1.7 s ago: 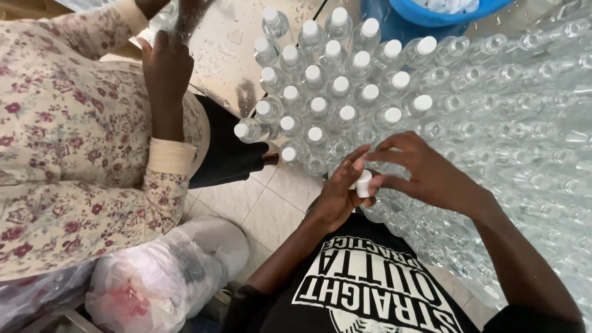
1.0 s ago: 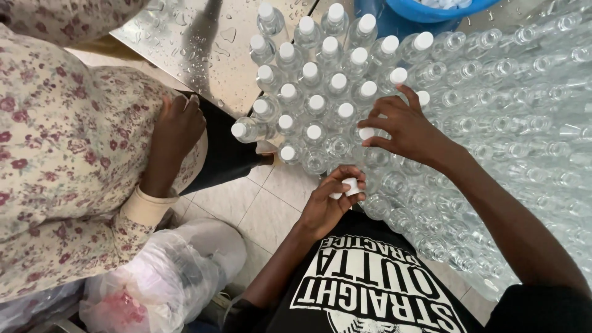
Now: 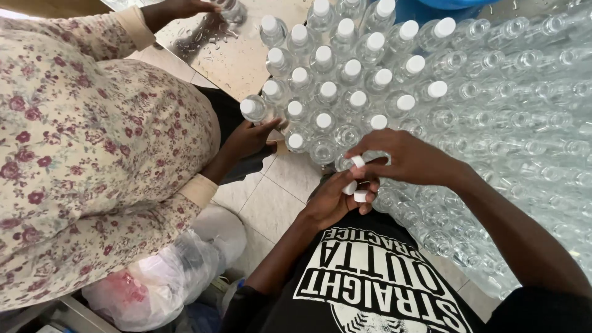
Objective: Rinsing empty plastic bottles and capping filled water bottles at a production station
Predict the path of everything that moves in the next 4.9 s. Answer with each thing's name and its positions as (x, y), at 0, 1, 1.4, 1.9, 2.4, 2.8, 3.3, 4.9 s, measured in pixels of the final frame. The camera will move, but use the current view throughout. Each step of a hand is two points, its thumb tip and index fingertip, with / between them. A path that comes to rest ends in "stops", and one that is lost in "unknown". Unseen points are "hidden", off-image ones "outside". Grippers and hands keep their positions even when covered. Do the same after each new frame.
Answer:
white bottle cap: (358, 162) (351, 138) stops
white bottle cap: hidden (324, 180) (333, 158) (326, 154) stops
white bottle cap: hidden (315, 195) (312, 195) (296, 181) (318, 189) (343, 201) (356, 169) hidden
left hand: (354, 166)/(379, 168) (322, 177)/(332, 156) (313, 168)/(332, 164) (298, 190)/(310, 164) (318, 198)/(305, 158) (341, 208)/(333, 158) (330, 185)/(333, 168) outside
right hand: (358, 173)/(351, 157) (345, 153)/(343, 135) (329, 171)/(328, 153) (319, 160)/(324, 149) (325, 180)/(322, 159) (340, 216)/(347, 204) (349, 181)/(355, 162) unknown

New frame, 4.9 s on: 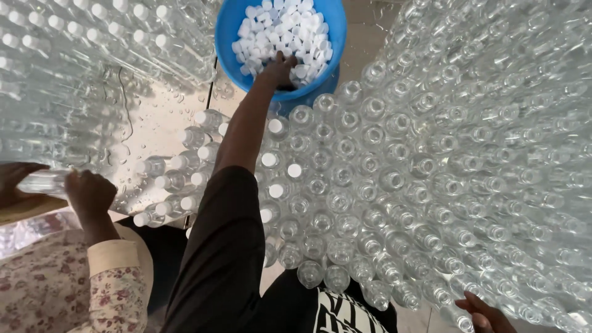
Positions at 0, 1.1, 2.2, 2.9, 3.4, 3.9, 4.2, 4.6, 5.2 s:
handful of white bottle caps: hidden (249, 41) (339, 323) (254, 326) (259, 307) (273, 299) (266, 298) (273, 295) (283, 298)
white bottle cap: hidden hidden (348, 294) (283, 268) (287, 264) (279, 276) stops
white bottle cap: hidden hidden hidden hidden hidden (281, 299) (277, 265) (290, 230) (279, 245)
left hand: (290, 80)/(296, 60) (247, 30)/(245, 28) (341, 325)/(341, 295) (252, 325)/(253, 305) (259, 306)/(263, 286) (268, 295)/(272, 279) (262, 294)/(265, 278) (265, 288)/(275, 272) (273, 285)/(290, 269)

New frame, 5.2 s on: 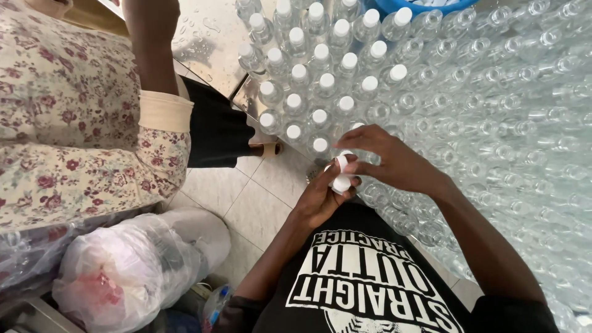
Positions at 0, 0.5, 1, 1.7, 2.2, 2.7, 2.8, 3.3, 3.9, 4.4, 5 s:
handful of white bottle caps: (339, 179) (341, 180) (339, 175) (352, 173) (348, 172) (369, 165) (369, 171) (370, 175) (359, 167) (374, 154) (385, 160)
white bottle cap: (341, 163) (385, 113) stops
white bottle cap: hidden hidden hidden hidden hidden hidden (379, 152) (422, 102) (427, 68) stops
left hand: (339, 162)/(356, 158) (344, 171)/(356, 153) (344, 166)/(352, 154) (365, 162)/(370, 156) (362, 158)/(362, 159) (372, 143)/(390, 141) (380, 147)/(395, 141) (387, 165)/(396, 142) (368, 151)/(372, 149) (382, 134)/(388, 129) (381, 130)/(391, 143)
right hand: (348, 168)/(341, 146) (379, 120)/(381, 102) (376, 111)/(380, 106) (408, 115)/(410, 96) (404, 98)/(404, 94) (393, 133)/(391, 119) (387, 157)/(383, 147) (418, 118)/(417, 90) (423, 67)/(420, 66) (419, 91)/(417, 69) (438, 56)/(452, 30)

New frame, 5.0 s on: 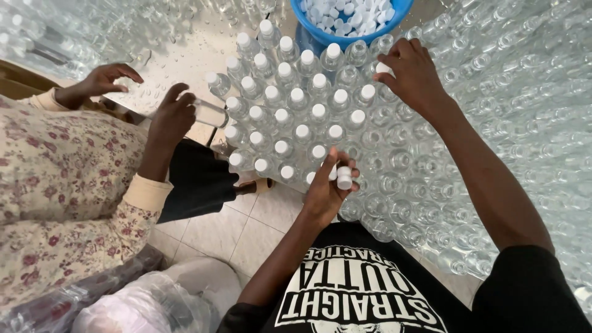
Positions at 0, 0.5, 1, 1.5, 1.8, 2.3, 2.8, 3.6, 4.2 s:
handful of white bottle caps: (342, 177) (323, 185) (337, 177) (334, 183) (321, 190) (335, 182) (330, 173) (314, 178) hidden
white bottle cap: hidden hidden (338, 158) (387, 43) (388, 42) (384, 43) (389, 40) stops
white bottle cap: hidden hidden hidden hidden hidden (336, 164) (326, 138) (351, 73) (352, 70)
left hand: (332, 152)/(346, 161) (307, 162)/(325, 179) (323, 152)/(350, 157) (321, 149)/(329, 175) (311, 172)/(320, 183) (335, 163)/(349, 160) (317, 149)/(341, 139) (312, 168)/(320, 159) (313, 159)/(329, 151)
right hand: (373, 80)/(378, 57) (373, 64)/(373, 64) (367, 83)/(370, 66) (374, 64)/(378, 29) (376, 52)/(380, 40) (377, 39)/(379, 42) (324, 148)/(319, 133) (343, 68)/(346, 65) (330, 143)/(321, 125)

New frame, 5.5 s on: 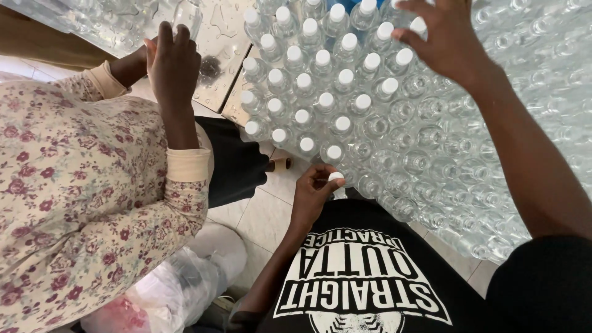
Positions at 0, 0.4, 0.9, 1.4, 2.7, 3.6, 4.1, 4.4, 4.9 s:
white bottle cap: (336, 179) (349, 177) (357, 175) (348, 174) stops
handful of white bottle caps: hidden hidden hidden hidden outside (394, 116) (325, 182) (300, 178) (318, 173)
white bottle cap: hidden hidden hidden hidden hidden hidden (376, 155) (358, 148) (360, 147)
left hand: (342, 180)/(335, 173) (357, 176)/(353, 166) (364, 171)/(367, 171) (345, 81)/(353, 86) outside (410, 101)/(406, 92) (334, 172)/(332, 162) (307, 167)/(310, 155) (327, 162)/(330, 153)
right hand: (391, 31)/(397, 5) (415, 132)/(406, 110) (433, 51)/(428, 34) (569, 172)/(560, 147) (223, 27)/outside (474, 161)/(486, 126) (373, 165)/(375, 144) (357, 156)/(357, 140) (357, 149)/(358, 143)

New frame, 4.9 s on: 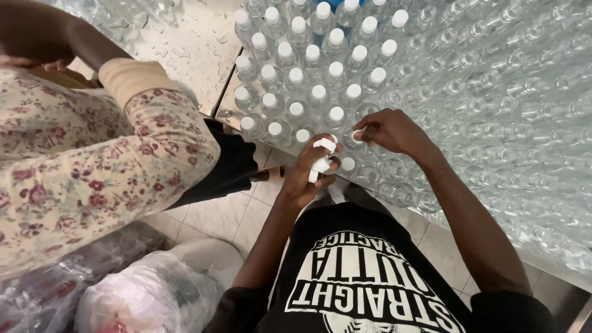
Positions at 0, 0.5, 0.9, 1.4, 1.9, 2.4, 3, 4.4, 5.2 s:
handful of white bottle caps: (321, 160) (335, 162) (350, 180) (330, 172) (343, 169) (356, 179) (355, 172) (357, 166) (375, 157)
white bottle cap: hidden hidden (359, 155) (371, 111) (370, 113) (378, 111) stops
white bottle cap: hidden hidden hidden hidden hidden (387, 131) (396, 95) stops
white bottle cap: hidden hidden hidden hidden hidden hidden hidden (406, 67) (418, 60)
left hand: (329, 149)/(331, 140) (342, 150)/(347, 141) (363, 161)/(371, 150) (336, 158)/(342, 140) (348, 150)/(361, 136) (365, 151)/(377, 138) (361, 146)/(374, 139) (352, 134)/(365, 145) (387, 127)/(393, 133)
right hand: (355, 137)/(356, 133) (362, 137)/(356, 134) (366, 165)/(356, 150) (363, 123)/(365, 106) (368, 114)/(367, 110) (385, 139)/(384, 123) (391, 94)/(390, 93) (399, 63)/(401, 62) (395, 129)/(381, 121)

